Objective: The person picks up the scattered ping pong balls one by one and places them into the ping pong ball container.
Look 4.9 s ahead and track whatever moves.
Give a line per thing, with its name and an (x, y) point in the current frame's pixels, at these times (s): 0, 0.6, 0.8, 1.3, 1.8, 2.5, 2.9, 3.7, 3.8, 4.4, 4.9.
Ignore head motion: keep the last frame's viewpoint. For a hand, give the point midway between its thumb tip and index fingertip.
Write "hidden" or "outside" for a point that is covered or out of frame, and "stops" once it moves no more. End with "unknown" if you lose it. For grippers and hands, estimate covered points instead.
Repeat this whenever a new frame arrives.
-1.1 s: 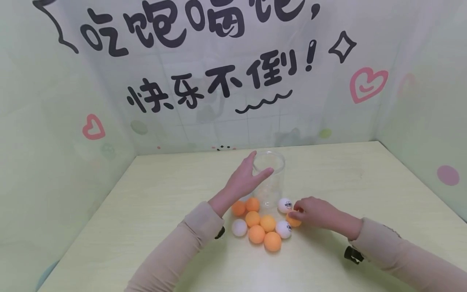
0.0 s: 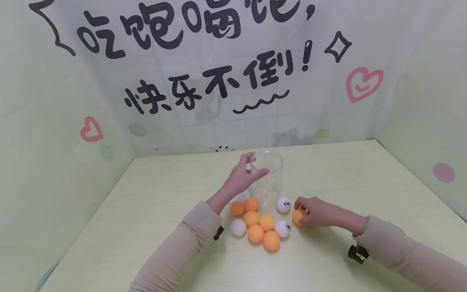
light orange ping pong ball: (300, 217) (304, 209) (305, 203) (304, 178) (292, 157) (277, 151) (274, 154) (242, 210) stops
left hand: (254, 160) (250, 159) (250, 160) (252, 160) (252, 161) (254, 162) (254, 162) (247, 173) stops
right hand: (291, 216) (295, 208) (295, 203) (295, 179) (283, 159) (265, 154) (261, 158) (256, 172) (259, 170) (269, 206) (271, 217)

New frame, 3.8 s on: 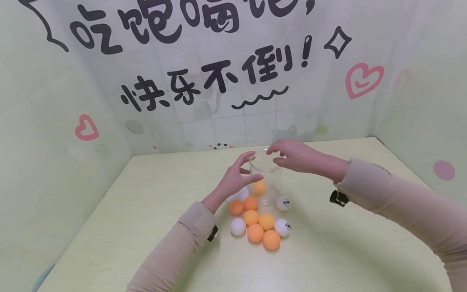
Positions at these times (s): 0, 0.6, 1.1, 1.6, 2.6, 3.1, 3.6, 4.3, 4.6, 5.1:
white ping pong ball with logo: (283, 204) (283, 204) (282, 201) (283, 201) (287, 189) (290, 177) (291, 165) (286, 154) (281, 152) (270, 155)
right hand: (264, 158) (275, 192) (276, 203) (274, 201) (278, 190) (281, 177) (281, 166) (277, 154) (270, 153) (260, 155)

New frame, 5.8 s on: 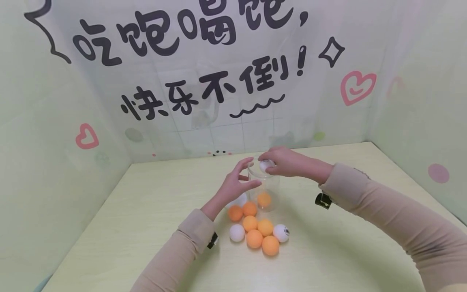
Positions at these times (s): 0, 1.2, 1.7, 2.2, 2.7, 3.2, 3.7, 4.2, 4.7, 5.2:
white ping pong ball with logo: (266, 165) (271, 188) stops
white ping pong ball with logo: (281, 234) (281, 234) (281, 234) (284, 237) (289, 232) (293, 227) (294, 218) (292, 209) (290, 192) (286, 179)
right hand: (257, 166) (268, 170) (273, 213) (278, 236) (282, 233) (288, 230) (287, 220) (285, 211) (281, 195) (278, 182)

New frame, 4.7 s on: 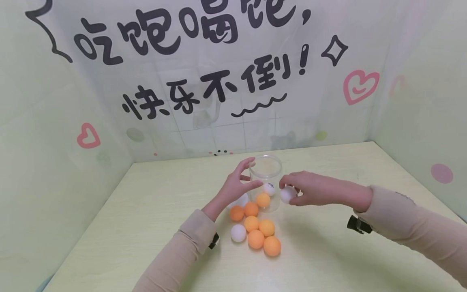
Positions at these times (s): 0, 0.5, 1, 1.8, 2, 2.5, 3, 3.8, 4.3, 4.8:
white ping pong ball with logo: (288, 195) (285, 181) (283, 172) (280, 162) (278, 162) (273, 164) (260, 189) stops
right hand: (280, 197) (276, 184) (273, 174) (271, 164) (269, 162) (265, 163) (264, 164) (266, 191) (264, 220) (261, 229)

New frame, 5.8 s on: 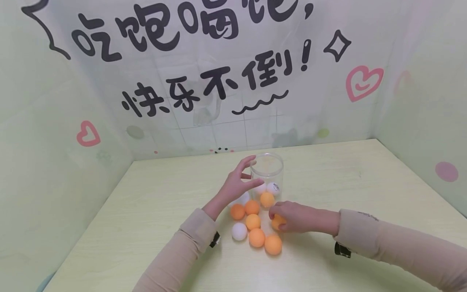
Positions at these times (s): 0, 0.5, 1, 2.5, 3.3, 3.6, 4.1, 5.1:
light orange ping pong ball: (279, 221) (282, 214) (283, 208) (278, 181) (275, 165) (273, 162) (268, 165) (273, 188)
right hand: (269, 225) (271, 217) (273, 210) (268, 184) (266, 167) (264, 164) (259, 166) (259, 184)

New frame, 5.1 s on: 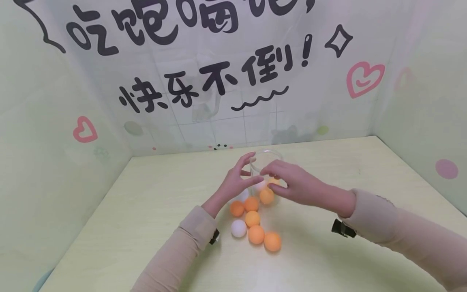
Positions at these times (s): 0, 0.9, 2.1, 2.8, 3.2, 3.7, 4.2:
orange ping pong ball: (272, 241) (273, 241) (280, 210) (280, 182) (278, 174) (276, 163) (272, 157)
right hand: (259, 181) (266, 241) (270, 213) (269, 185) (267, 176) (266, 166) (263, 158)

